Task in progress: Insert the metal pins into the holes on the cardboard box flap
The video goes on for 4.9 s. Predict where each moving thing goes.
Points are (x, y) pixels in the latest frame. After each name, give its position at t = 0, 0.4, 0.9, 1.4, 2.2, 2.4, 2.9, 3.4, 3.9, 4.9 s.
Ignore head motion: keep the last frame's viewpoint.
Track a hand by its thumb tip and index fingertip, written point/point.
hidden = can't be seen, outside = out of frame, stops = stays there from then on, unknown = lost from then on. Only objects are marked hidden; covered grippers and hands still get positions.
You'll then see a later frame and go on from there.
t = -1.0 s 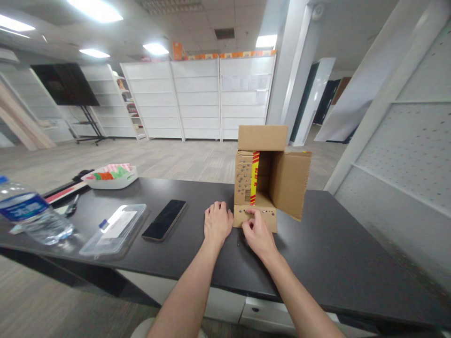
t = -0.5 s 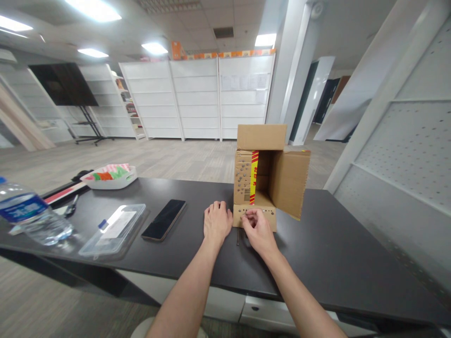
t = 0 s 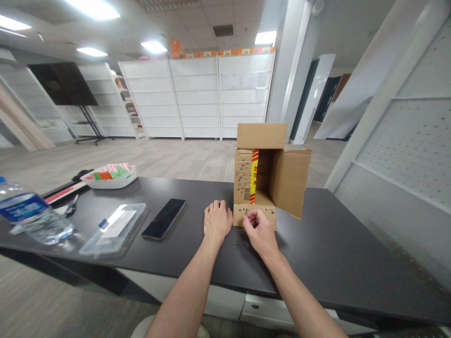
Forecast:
thin metal pin: (245, 215) (241, 222) (244, 236) (240, 238) stops
right hand: (245, 217)/(247, 219) (244, 223)/(245, 225) (248, 239)/(247, 243) (246, 244)/(243, 248) (245, 245)/(241, 248) (245, 245)/(240, 248) (246, 246)/(241, 248) (244, 245)/(240, 248) (249, 231)/(245, 227) (250, 214)/(248, 210)

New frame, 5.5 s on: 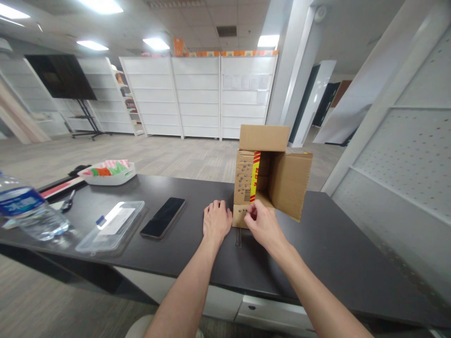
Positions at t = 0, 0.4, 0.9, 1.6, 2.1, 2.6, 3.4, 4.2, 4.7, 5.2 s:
thin metal pin: (247, 213) (245, 236) (245, 237) stops
right hand: (250, 215)/(249, 214) (249, 244)/(248, 248) (248, 247)/(246, 252) (245, 246)/(241, 249) (245, 247)/(238, 249) (242, 247)/(239, 248) (242, 245)/(236, 243) (249, 232)/(245, 224) (251, 217)/(249, 211) (249, 214)/(250, 212)

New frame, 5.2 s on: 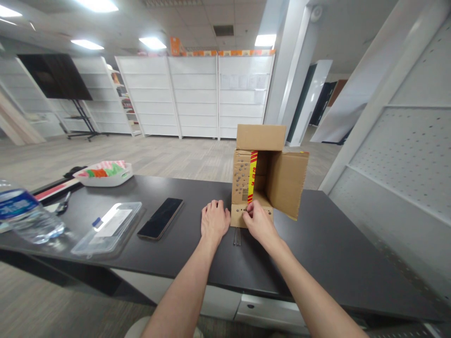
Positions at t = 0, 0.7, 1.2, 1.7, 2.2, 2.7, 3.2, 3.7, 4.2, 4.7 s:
thin metal pin: (247, 211) (247, 222) (241, 240) (241, 244) (243, 242) (243, 236) stops
right hand: (247, 214)/(248, 212) (247, 226)/(251, 230) (245, 247)/(247, 251) (245, 250)/(242, 255) (244, 248)/(241, 247) (247, 246)/(242, 249) (247, 246)/(242, 249) (246, 245)/(242, 245) (251, 223)/(251, 212) (251, 220)/(250, 209)

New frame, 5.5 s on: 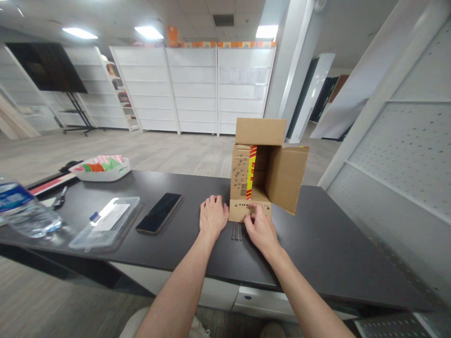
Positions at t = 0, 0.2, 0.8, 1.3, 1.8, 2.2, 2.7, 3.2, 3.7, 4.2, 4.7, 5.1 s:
thin metal pin: hidden hidden hidden hidden hidden hidden hidden (249, 207) (248, 207) (248, 207) (247, 208) (249, 217)
right hand: (248, 216)/(248, 206) (248, 216)/(249, 206) (247, 214)/(249, 207) (250, 212)/(250, 205) (250, 211)/(249, 206) (250, 210)/(249, 206) (250, 210)/(249, 204) (249, 210)/(248, 205) (249, 210)/(247, 205) (248, 211)/(245, 203) (247, 209)/(245, 205) (248, 223)/(246, 224)

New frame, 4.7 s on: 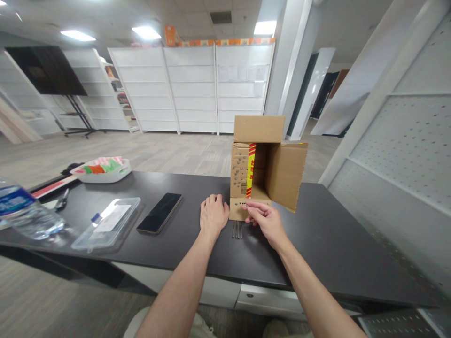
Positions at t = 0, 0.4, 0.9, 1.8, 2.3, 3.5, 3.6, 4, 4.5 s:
thin metal pin: (247, 207) (249, 215) (246, 231) stops
right hand: (247, 207)/(245, 204) (248, 222)/(246, 222) (249, 238)/(243, 240) (247, 240)/(242, 242) (248, 240)/(243, 239) (249, 237)/(243, 229) (249, 236)/(244, 229) (251, 221)/(247, 214) (254, 208)/(251, 204)

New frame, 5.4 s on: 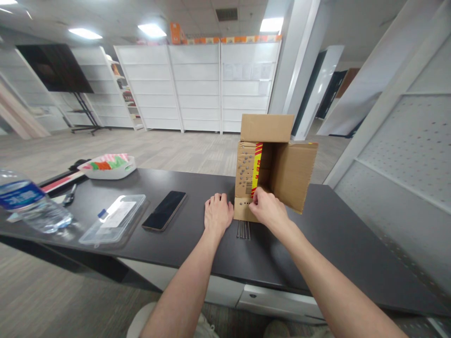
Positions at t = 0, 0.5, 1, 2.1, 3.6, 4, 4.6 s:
thin metal pin: (252, 203) (256, 202) (253, 231) stops
right hand: (256, 204)/(254, 201) (259, 203)/(258, 202) (260, 231)/(259, 234) (257, 240)/(254, 241) (258, 228)/(256, 231) (261, 207)/(259, 208) (260, 208)/(258, 203)

